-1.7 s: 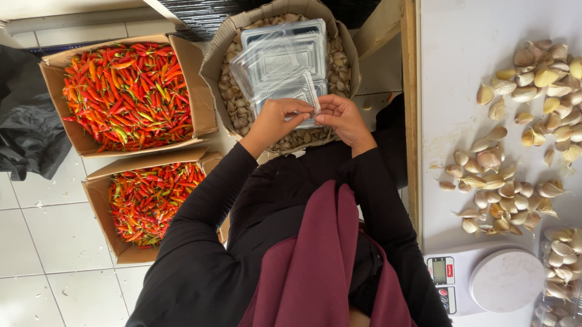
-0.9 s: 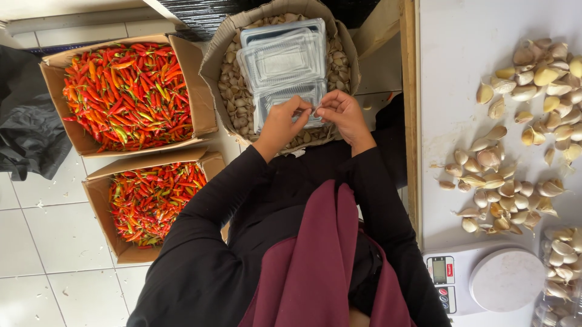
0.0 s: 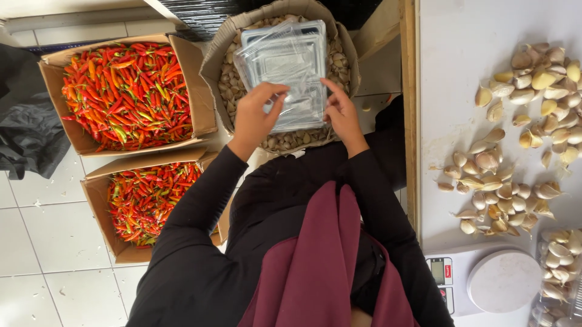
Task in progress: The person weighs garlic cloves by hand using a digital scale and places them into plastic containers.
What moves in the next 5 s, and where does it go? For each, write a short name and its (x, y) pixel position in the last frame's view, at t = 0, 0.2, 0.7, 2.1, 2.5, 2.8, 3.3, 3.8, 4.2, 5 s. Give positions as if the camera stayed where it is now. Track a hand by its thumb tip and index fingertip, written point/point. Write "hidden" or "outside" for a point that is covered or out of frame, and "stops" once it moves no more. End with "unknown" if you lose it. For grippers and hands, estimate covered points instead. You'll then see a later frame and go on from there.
clear plastic clamshell container: (280, 77) (273, 62) (283, 32) (498, 276) stops
handful of garlic cloves: hidden hidden hidden hidden hidden hidden hidden hidden (525, 146) (500, 146)
left hand: (285, 96)/(290, 91) (255, 89)/(260, 82) (272, 99)/(280, 88) (507, 282)/(554, 288) (471, 233)/(529, 181) (459, 235)/(544, 202) (489, 200)/(550, 184) (487, 186)/(536, 151) (491, 183)/(517, 157) (478, 181)/(509, 166)
right hand: (330, 108)/(323, 80) (333, 111)/(330, 89) (331, 102)/(336, 89) outside (519, 281)/(575, 259) (522, 211)/(532, 187) (513, 198)/(550, 172) (463, 188)/(548, 141) (481, 152)/(518, 126) (480, 164)/(501, 134)

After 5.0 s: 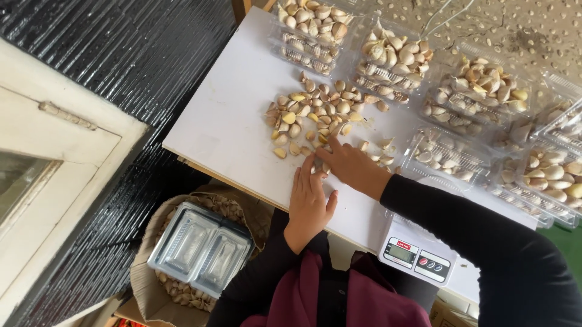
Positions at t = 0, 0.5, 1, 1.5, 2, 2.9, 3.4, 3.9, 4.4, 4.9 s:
clear plastic clamshell container: (426, 213) (426, 213) (426, 213) (426, 213) (424, 233) (445, 212) (443, 213) (447, 216) stops
handful of garlic cloves: (329, 154) (336, 139) (421, 201) (431, 210) (456, 203) (438, 218) (443, 213) (432, 212) (455, 215) (445, 217)
left hand: (335, 192)/(326, 177) (340, 195)/(337, 170) (392, 215)/(398, 193) (421, 241)/(422, 212) (406, 227)/(412, 218) (411, 202)/(430, 183) (414, 192)/(423, 165) (415, 233)/(409, 185) (411, 233)/(409, 196) (405, 234)/(400, 197)
right hand: (337, 170)/(319, 151) (343, 157)/(334, 140) (433, 210)/(429, 189) (449, 221)/(439, 201) (468, 211)/(460, 193) (447, 225)/(441, 207) (454, 222)/(447, 202) (448, 223)/(441, 205) (459, 216)/(457, 210) (450, 218)/(448, 204)

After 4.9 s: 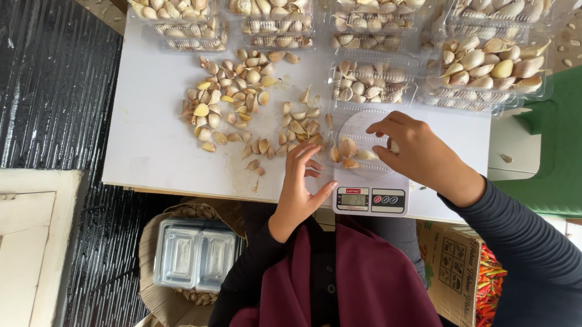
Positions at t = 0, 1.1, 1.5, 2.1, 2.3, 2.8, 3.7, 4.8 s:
handful of garlic cloves: (387, 145) (373, 144) (362, 152) stops
left hand: (335, 181)/(317, 146) (329, 182)/(318, 152) (307, 162)/(299, 133) (328, 78)/(360, 40) (353, 90)/(365, 75) (365, 84)/(371, 87) (287, 145)/(290, 119) (322, 151)/(331, 127)
right hand: (376, 147)/(370, 134) (374, 145)/(368, 132) (430, 134)/(449, 119) (406, 127)/(419, 120) (412, 121)/(425, 120) (420, 115)/(430, 119) (443, 118)/(456, 115) (303, 113)/(303, 111)

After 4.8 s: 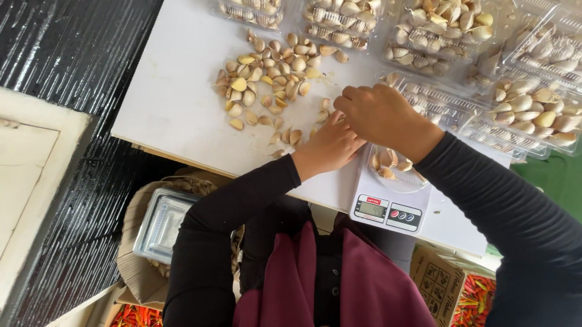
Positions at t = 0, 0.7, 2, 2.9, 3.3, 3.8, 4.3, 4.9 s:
handful of garlic cloves: hidden (318, 123) (305, 123) (420, 163) (448, 166) (426, 156) (439, 150) (419, 156)
left hand: (355, 156)/(370, 134) (300, 165)/(273, 127) (273, 164)/(267, 121) (345, 177)/(358, 157) (371, 185)/(382, 167) (366, 184)/(379, 162) (364, 184)/(378, 164) (359, 181)/(372, 160)
right hand: (352, 114)/(353, 112) (340, 115)/(339, 112) (313, 124)/(292, 118) (422, 175)/(418, 168) (434, 167)/(433, 158) (415, 159)/(419, 145) (439, 136)/(431, 136) (415, 145)/(410, 142)

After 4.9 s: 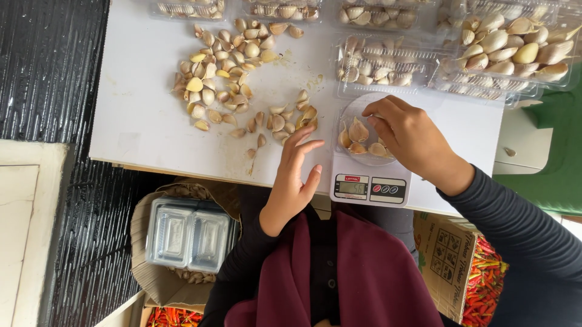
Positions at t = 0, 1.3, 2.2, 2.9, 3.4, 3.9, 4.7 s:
handful of garlic cloves: (289, 120) (289, 120) (267, 132) (286, 117) (317, 105) (383, 119) (381, 121)
left hand: (318, 164)/(324, 141) (249, 163)/(245, 143) (210, 150)/(204, 135) (218, 152)/(215, 138) (240, 154)/(242, 139) (308, 159)/(315, 147) (318, 167)/(329, 155)
right hand: (371, 115)/(367, 113) (316, 117)/(303, 105) (263, 160)/(236, 136) (276, 114)/(261, 113) (292, 125)/(294, 117) (365, 128)/(369, 122) (363, 125)/(356, 109)

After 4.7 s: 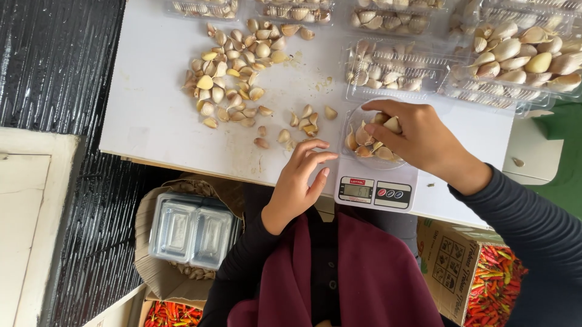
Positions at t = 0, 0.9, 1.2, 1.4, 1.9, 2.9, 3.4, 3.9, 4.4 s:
handful of garlic cloves: (389, 124) (399, 120) (431, 111) (426, 132) (394, 136) (394, 136) hidden hidden hidden
left hand: (324, 167)/(336, 156) (325, 168)/(332, 157) (325, 169)/(333, 157) (326, 168)/(333, 156) (324, 168)/(331, 157) (290, 161)/(263, 131) (317, 162)/(295, 127) (362, 175)/(366, 153) (359, 167)/(357, 140)
right hand: (371, 127)/(365, 111) (381, 115)/(384, 119) (406, 123)/(412, 116) (415, 143)/(417, 137) (445, 120)/(426, 116) (416, 151)/(403, 149) (364, 174)/(353, 126) (377, 159)/(370, 144) (381, 157)/(378, 150)

